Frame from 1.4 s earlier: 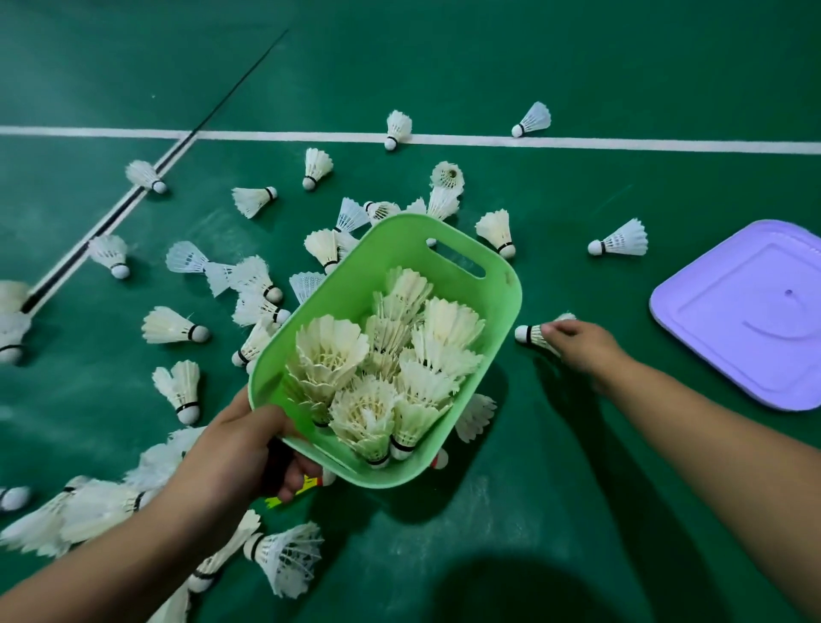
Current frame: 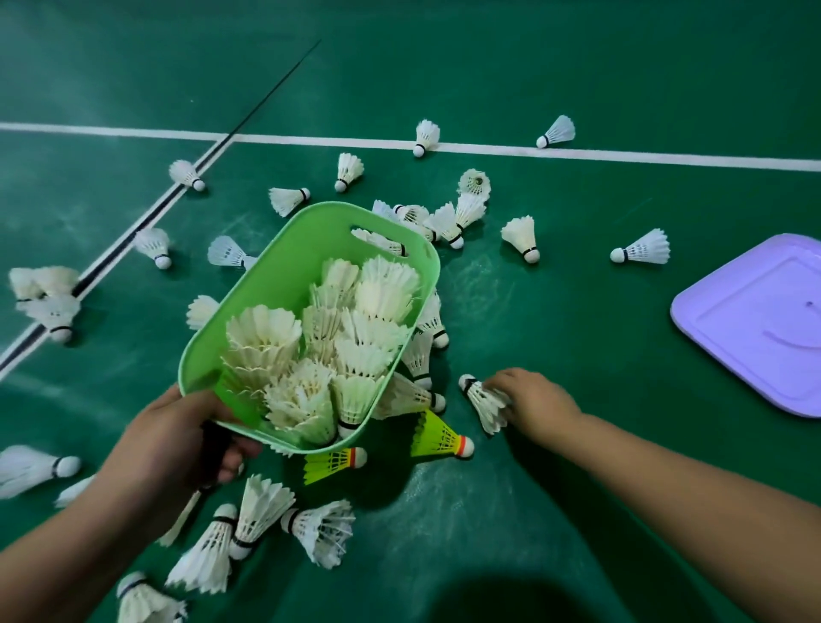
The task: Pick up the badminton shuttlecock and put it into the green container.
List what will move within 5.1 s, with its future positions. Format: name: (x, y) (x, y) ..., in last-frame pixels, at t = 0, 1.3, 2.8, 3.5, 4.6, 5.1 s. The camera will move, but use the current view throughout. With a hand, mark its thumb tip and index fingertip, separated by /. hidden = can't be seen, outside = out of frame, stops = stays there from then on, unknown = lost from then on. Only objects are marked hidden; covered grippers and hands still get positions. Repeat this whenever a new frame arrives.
green plastic container: (310, 328) (380, 397) (291, 409) (325, 422) (213, 363) (181, 396)
white feather shuttlecock: hidden hidden (473, 458) (502, 369) (252, 277) (252, 277)
left hand: (231, 409)/(239, 408) (267, 451)/(285, 443) (189, 478)/(215, 464) (213, 490)/(228, 485) (100, 461)/(131, 443) (67, 494)/(86, 490)
right hand: (500, 404)/(484, 383) (386, 303)/(400, 306) (340, 296)/(359, 298) (524, 352)/(524, 354) (417, 331)/(430, 305) (364, 389)/(359, 381)

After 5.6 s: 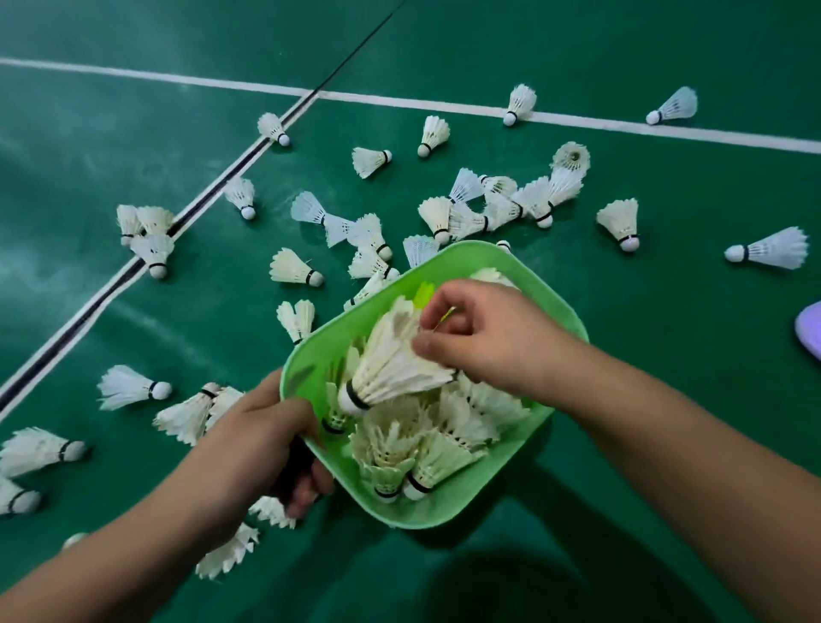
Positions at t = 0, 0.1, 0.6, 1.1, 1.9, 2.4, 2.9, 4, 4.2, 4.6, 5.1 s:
green plastic container: (430, 383) (451, 389) (423, 392) (230, 316) (467, 410) (467, 431) (412, 448) (340, 416) (348, 418) (312, 423) (161, 379)
white feather shuttlecock: (389, 366) (403, 359) (395, 414) (231, 348) hidden hidden hidden hidden hidden hidden hidden
ragged white shuttlecock: hidden hidden hidden (387, 490) (337, 374) (344, 422) (315, 430) (249, 421) stops
green-banded white shuttlecock: (489, 333) (489, 333) (489, 333) (489, 333) (489, 333) (489, 333) (489, 333) (384, 323) (398, 348) (578, 360) (578, 360)
yellow shuttlecock: (399, 424) (399, 424) (399, 424) (399, 424) hidden hidden hidden hidden hidden hidden (380, 447)
left hand: (310, 423)/(332, 410) (327, 425)/(345, 417) (303, 427)/(328, 413) (132, 395)/(152, 380) (344, 441)/(355, 450) (350, 451)/(368, 443) (310, 473)/(333, 458) (234, 456)/(249, 460) (248, 471)/(258, 457) (196, 487)/(217, 485) (69, 490)/(98, 486)
right hand: (408, 343)/(421, 334) (413, 339)/(427, 337) (392, 371)/(407, 365) (402, 506)/(376, 443) (388, 337)/(333, 340) (320, 386)/(319, 366) (337, 466)/(312, 470) (393, 304)/(406, 307) (401, 328)/(413, 331) (446, 250)/(442, 270) (378, 463)/(355, 430)

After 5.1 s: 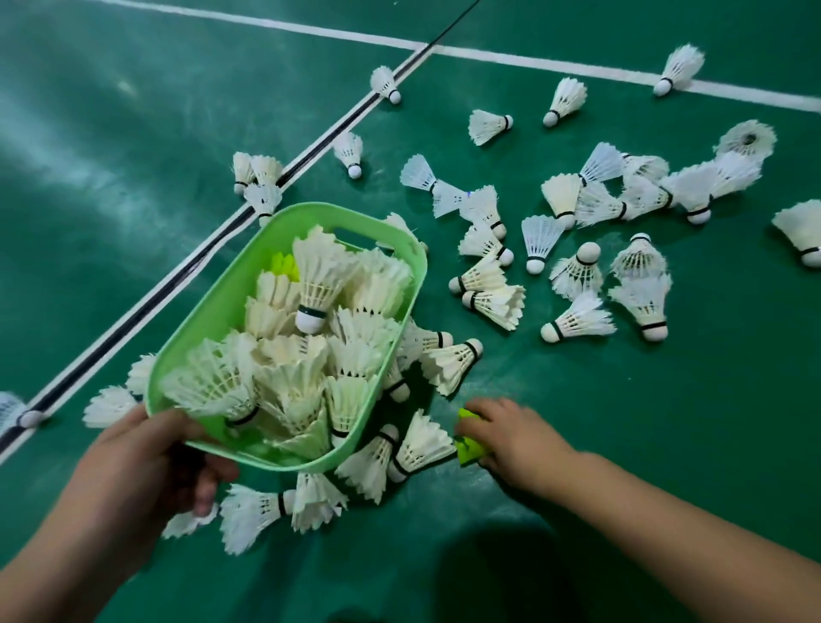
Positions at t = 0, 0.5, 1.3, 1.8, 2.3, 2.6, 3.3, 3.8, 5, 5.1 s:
green plastic container: (287, 337) (530, 438) (592, 427) (363, 341) (404, 349) (523, 359) (739, 466) (698, 474) outside outside
yellow shuttlecock: (471, 438) (580, 319) (545, 398) (711, 458) stops
white feather shuttlecock: (580, 319) (580, 319) (580, 319) (580, 319) (562, 286) (532, 425) (753, 555) (753, 555) hidden hidden
white feather shuttlecock: (644, 304) (644, 304) (644, 304) (644, 304) (644, 304) (644, 304) (644, 304) outside outside outside
left hand: (205, 433)/(226, 433) (420, 464)/(432, 442) (465, 451)/(469, 450) (276, 413)/(296, 431) (307, 407)/(326, 407) (415, 414)/(432, 414) (594, 473)/(640, 436) (555, 479)/(580, 462) outside outside
right hand: (476, 458)/(452, 417) (571, 370)/(595, 262) (573, 397)/(585, 408) (597, 368)/(597, 300) (577, 289)/(581, 259) (513, 473)/(484, 412) (676, 245)/(665, 223) outside outside outside

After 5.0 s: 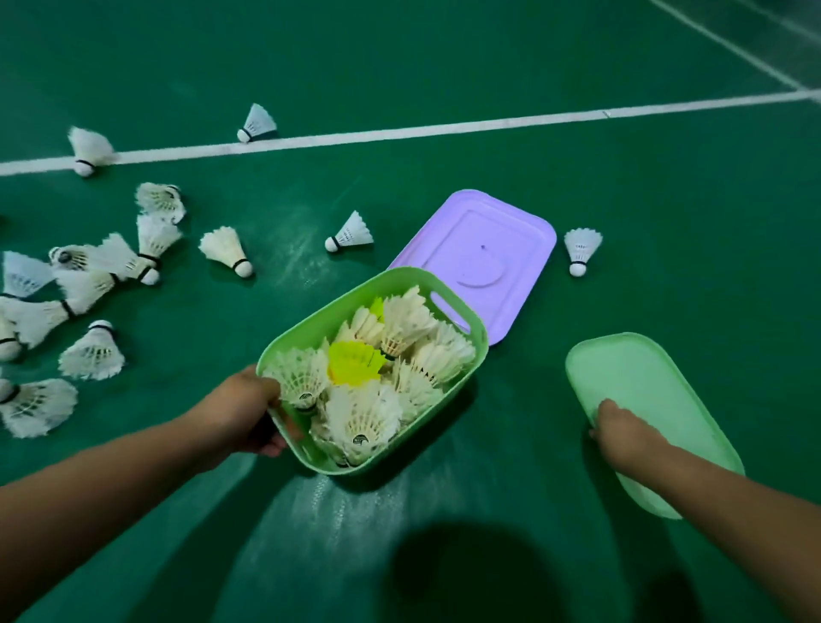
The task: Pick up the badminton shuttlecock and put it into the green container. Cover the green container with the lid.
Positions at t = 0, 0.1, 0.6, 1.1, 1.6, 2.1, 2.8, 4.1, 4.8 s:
green plastic container: (373, 371) (377, 374) (372, 438) (356, 477) (360, 464) hidden hidden (369, 518) (369, 518)
green plastic lid: (654, 417) (647, 423) (525, 201) (376, 430) (376, 434) (371, 431) (393, 432) (381, 414) (376, 418)
left hand: (273, 398)/(290, 400) (274, 394)/(293, 400) (254, 426)/(267, 433) (260, 450)/(256, 429) (291, 461)/(265, 421) (270, 434)/(262, 432) (295, 396)/(310, 358) (337, 467)/(290, 367) (265, 528)/(277, 495)
right hand: (598, 431)/(606, 426) (597, 437)/(599, 432) (604, 160)/(583, 106) (325, 343)/(328, 335) (339, 314)/(369, 330) (444, 348)/(443, 361) (428, 319)/(437, 352) (427, 349)/(439, 303) (444, 348)/(447, 339)

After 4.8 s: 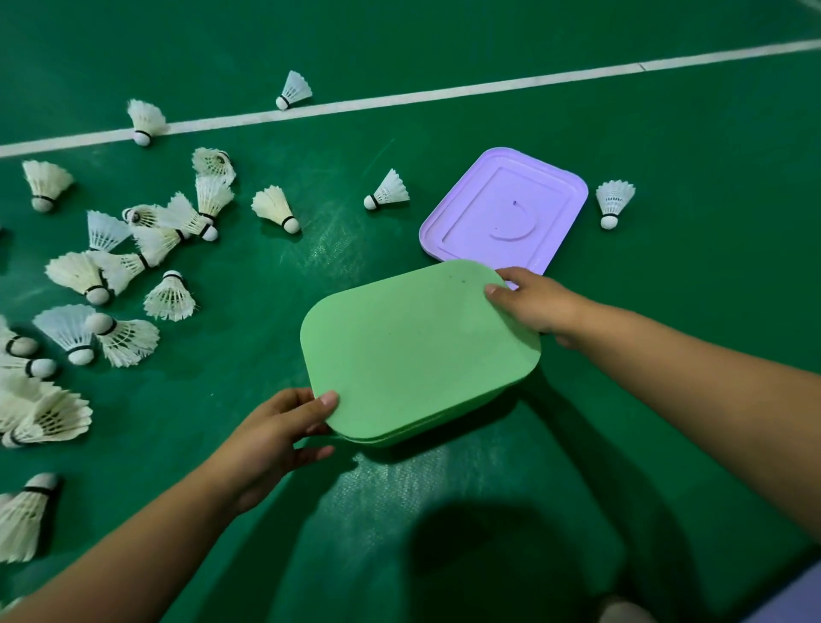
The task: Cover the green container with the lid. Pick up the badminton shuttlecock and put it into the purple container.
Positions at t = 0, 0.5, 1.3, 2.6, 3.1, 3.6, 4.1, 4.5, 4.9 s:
green plastic lid: (419, 349) (418, 354) (445, 351) (691, 311) (691, 311) hidden hidden hidden hidden
purple plastic container: (793, 599) (793, 599) (793, 599) hidden hidden hidden (125, 526) (100, 513) (120, 494)
white feather shuttlecock: (23, 518) (23, 518) (23, 518) (23, 518) (23, 518) (23, 518) (132, 513) (215, 510) (274, 473)
left hand: (343, 409)/(341, 403) (354, 422)/(334, 402) (412, 378)/(365, 313) unknown
right hand: (483, 282)/(485, 278) (486, 280)/(476, 275) (510, 279)/(508, 249) unknown

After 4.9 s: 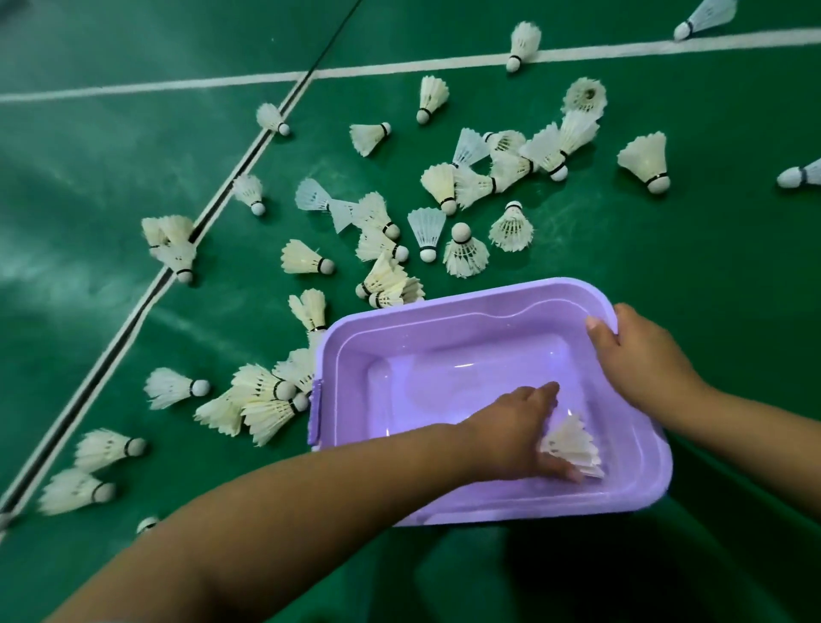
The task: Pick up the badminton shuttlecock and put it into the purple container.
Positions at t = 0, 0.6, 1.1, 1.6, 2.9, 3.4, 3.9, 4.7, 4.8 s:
white feather shuttlecock: (568, 446) (572, 449) (572, 449) (564, 456) (563, 451) (554, 404) (547, 420) (551, 434) (555, 436)
white feather shuttlecock: hidden hidden (477, 431) (538, 448) (543, 451) (529, 399) (524, 415) (520, 432) (523, 434)
white feather shuttlecock: hidden (293, 374) (293, 374) (293, 374) hidden (438, 378) (498, 420) (503, 436) (507, 438)
white feather shuttlecock: hidden hidden hidden hidden hidden hidden (301, 415) (317, 396) (314, 384)
left hand: (568, 468)/(550, 387) (324, 442)/(345, 405) (466, 450)/(464, 413) (532, 470)/(522, 434) (329, 385)/(314, 346) (437, 371)/(435, 351) (502, 441)/(480, 412) (329, 429)/(311, 415) (318, 405)/(303, 395)
right hand: (588, 315)/(600, 332) (606, 310)/(636, 335) (553, 373)/(542, 325) (570, 463)/(559, 424) (558, 470)/(548, 422) (534, 426)/(534, 374) (523, 463)/(510, 370) (532, 452)/(520, 407) (536, 454)/(523, 409)

